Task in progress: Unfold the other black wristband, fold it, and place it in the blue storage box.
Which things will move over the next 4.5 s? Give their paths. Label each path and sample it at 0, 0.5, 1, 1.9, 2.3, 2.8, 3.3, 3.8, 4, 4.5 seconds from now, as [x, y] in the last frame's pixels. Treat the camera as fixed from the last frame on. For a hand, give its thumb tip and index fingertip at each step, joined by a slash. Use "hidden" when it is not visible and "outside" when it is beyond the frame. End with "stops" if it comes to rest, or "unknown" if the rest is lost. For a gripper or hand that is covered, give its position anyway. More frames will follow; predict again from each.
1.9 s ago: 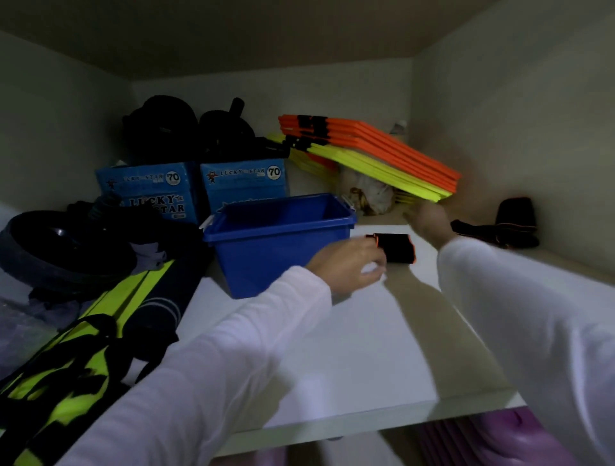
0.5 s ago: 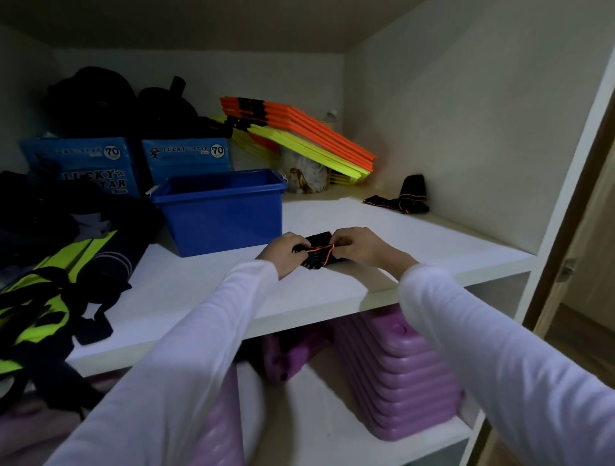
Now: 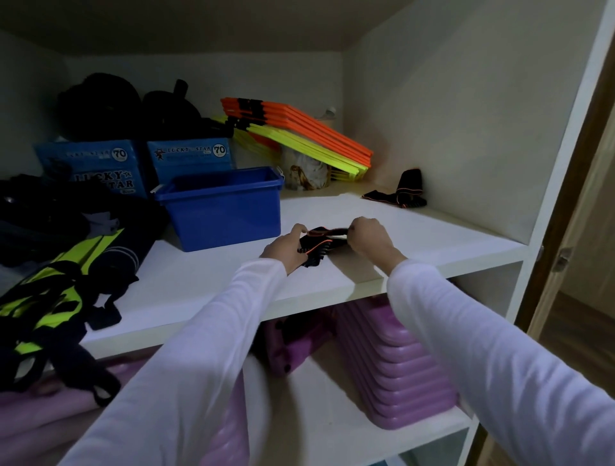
black wristband with orange trim: [320, 243] [322, 231] [317, 232] [267, 223] [273, 257] [272, 261] [271, 254] [270, 254] [281, 251] [256, 253]
left hand: [304, 254]/[304, 235] [317, 226]/[297, 218] [307, 214]/[302, 214] [176, 222]/[174, 243] [187, 257]/[176, 268] [225, 258]/[206, 258] [232, 257]/[215, 260] [231, 254]/[217, 252] [275, 218]/[271, 223] [370, 201]/[364, 207]
right hand: [358, 230]/[356, 236] [345, 218]/[339, 229] [338, 233]/[340, 226] [336, 220]/[345, 214] [341, 223]/[349, 223] [303, 244]/[319, 245] [304, 244]/[316, 246] [308, 238]/[317, 244] [348, 215]/[352, 225] [430, 212]/[431, 215]

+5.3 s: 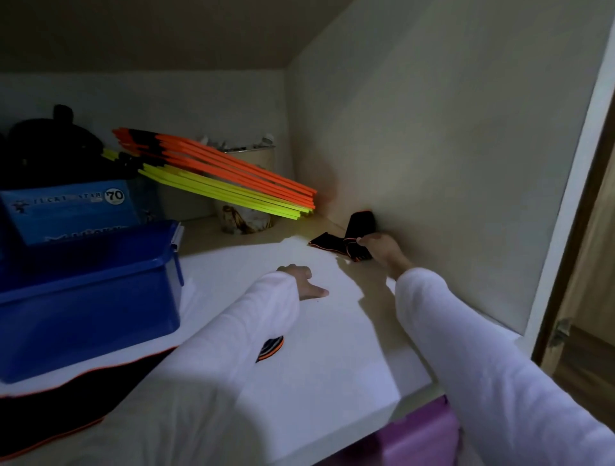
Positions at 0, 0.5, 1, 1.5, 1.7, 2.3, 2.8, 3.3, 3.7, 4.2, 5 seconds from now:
black wristband with orange trim: [354, 237] [359, 241] [348, 230] [360, 228] [376, 226] [281, 293] [90, 391] outside outside [124, 464] [120, 374]
left hand: [327, 289]/[307, 272] [326, 289]/[306, 273] [350, 258]/[330, 227] [322, 303]/[327, 284] [283, 282]/[292, 263] [128, 301]/[130, 283] outside outside outside outside outside
right hand: [358, 237]/[358, 241] [372, 233]/[380, 229] [375, 212]/[369, 204] [393, 207]/[394, 207] [423, 214]/[407, 202] [378, 275]/[392, 263] [289, 328]/[279, 303] [291, 396]/[293, 377] [280, 378]/[299, 362] [268, 385]/[298, 384] [264, 299]/[278, 296]

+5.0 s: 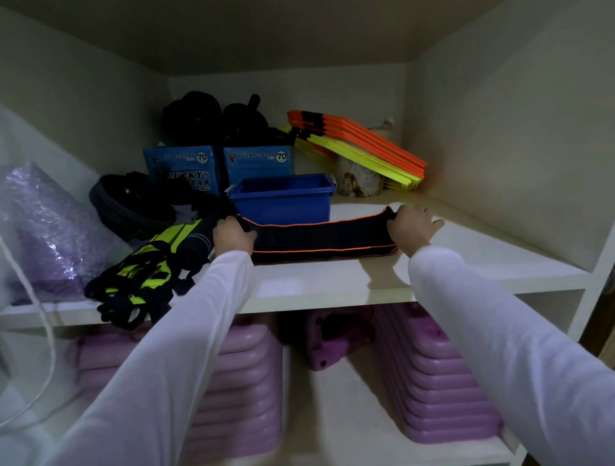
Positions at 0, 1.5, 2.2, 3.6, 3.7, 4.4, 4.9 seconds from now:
black wristband with orange trim: [322, 257] [322, 257] [365, 244] [394, 237] [395, 237] [404, 238] [410, 240]
black wristband with orange trim: [320, 236] [315, 247] [360, 241] [399, 236] [400, 237] [408, 238] [412, 240]
left hand: [251, 232]/[233, 228] [256, 249]/[239, 250] [306, 246]/[308, 244] [372, 255]/[371, 253] [378, 255]/[384, 252] [397, 272]/[394, 265] [406, 253]/[404, 255]
right hand: [397, 215]/[403, 219] [378, 235]/[395, 227] [384, 230]/[388, 241] [403, 262]/[400, 258] [405, 265]/[402, 257] [420, 279]/[419, 268] [432, 251]/[431, 259]

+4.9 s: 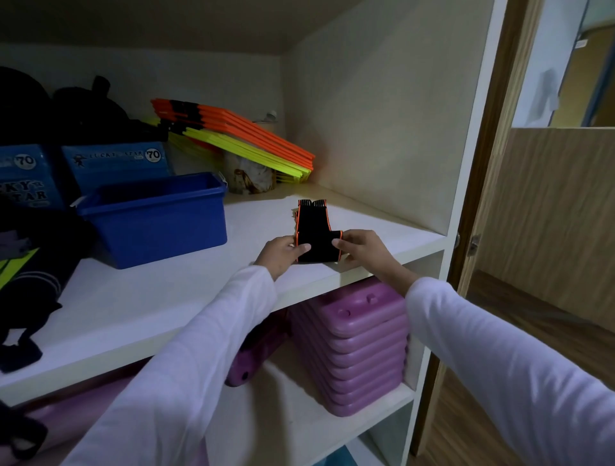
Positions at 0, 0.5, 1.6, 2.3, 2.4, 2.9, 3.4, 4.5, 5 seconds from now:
black wristband with orange trim: [314, 235] [317, 237] [316, 236] [317, 248] [317, 247] [318, 248] [315, 236] stops
black wristband with orange trim: [314, 233] [318, 234] [316, 233] [317, 246] [318, 244] [318, 245] [315, 233] stops
left hand: [310, 247]/[309, 248] [310, 243]/[296, 255] [308, 245]/[309, 245] [325, 236]/[318, 248] [321, 225]/[317, 236] [327, 227]/[312, 242] [329, 248]/[327, 244] [309, 244]/[299, 252] [304, 242]/[301, 234]
right hand: [334, 241]/[333, 249] [331, 239]/[344, 250] [334, 240]/[328, 239] [338, 266]/[331, 253] [341, 266]/[331, 254] [339, 264]/[333, 258] [332, 249]/[330, 250] [324, 234]/[334, 239] [321, 262]/[322, 237]

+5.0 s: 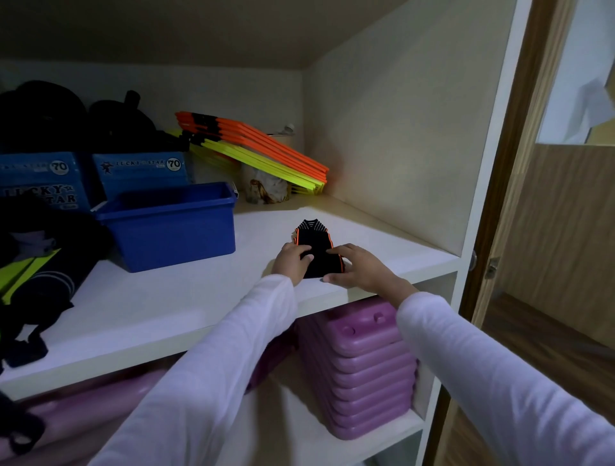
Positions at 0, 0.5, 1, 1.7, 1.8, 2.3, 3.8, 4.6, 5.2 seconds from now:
black wristband with orange trim: [318, 253] [321, 252] [321, 258] [317, 257] [317, 257] [318, 257] [316, 263] [302, 263] [202, 192]
black wristband with orange trim: [318, 251] [321, 250] [321, 256] [317, 255] [317, 255] [318, 255] [316, 261] [302, 261] [202, 194]
left hand: [309, 256]/[308, 247] [323, 265]/[314, 253] [317, 257]/[316, 259] [307, 257]/[303, 267] [307, 259]/[303, 267] [306, 259]/[305, 248] [309, 253]/[302, 258] [292, 256]/[290, 252] [190, 176]/[182, 163]
right hand: [324, 278]/[327, 251] [328, 265]/[331, 258] [334, 239]/[347, 264] [330, 248]/[347, 263] [330, 248]/[349, 263] [329, 248]/[338, 244] [322, 247]/[335, 267] [302, 249]/[315, 246] [214, 181]/[214, 179]

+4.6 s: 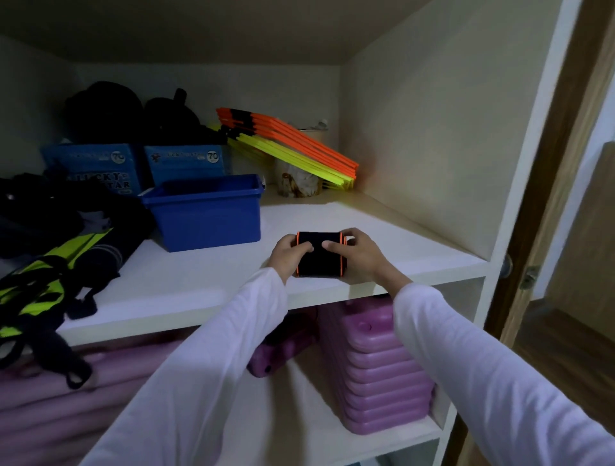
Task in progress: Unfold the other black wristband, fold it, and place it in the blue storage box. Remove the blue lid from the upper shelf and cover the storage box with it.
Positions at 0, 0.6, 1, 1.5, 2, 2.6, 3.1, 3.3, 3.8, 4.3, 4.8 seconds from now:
black wristband with orange trim: [319, 255] [231, 182] [207, 146] [192, 193] [218, 193] hidden hidden hidden hidden hidden hidden
black wristband with orange trim: [319, 253] [231, 184] [206, 148] [192, 193] [218, 193] hidden hidden hidden hidden hidden hidden
left hand: [310, 248]/[309, 243] [221, 167]/[215, 155] [146, 156]/[147, 157] [147, 187]/[145, 195] [159, 190]/[143, 194] [159, 189]/[144, 195] [159, 190]/[146, 196] [159, 190]/[145, 196] [155, 187]/[152, 199] [181, 84]/[187, 85] outside
right hand: [319, 241]/[333, 239] [242, 172]/[241, 171] [215, 137]/[217, 138] [196, 197]/[202, 194] [223, 194]/[229, 190] [231, 208]/[239, 209] [243, 198]/[248, 197] [241, 197]/[245, 201] [242, 167]/[248, 173] [296, 74]/[300, 82] outside

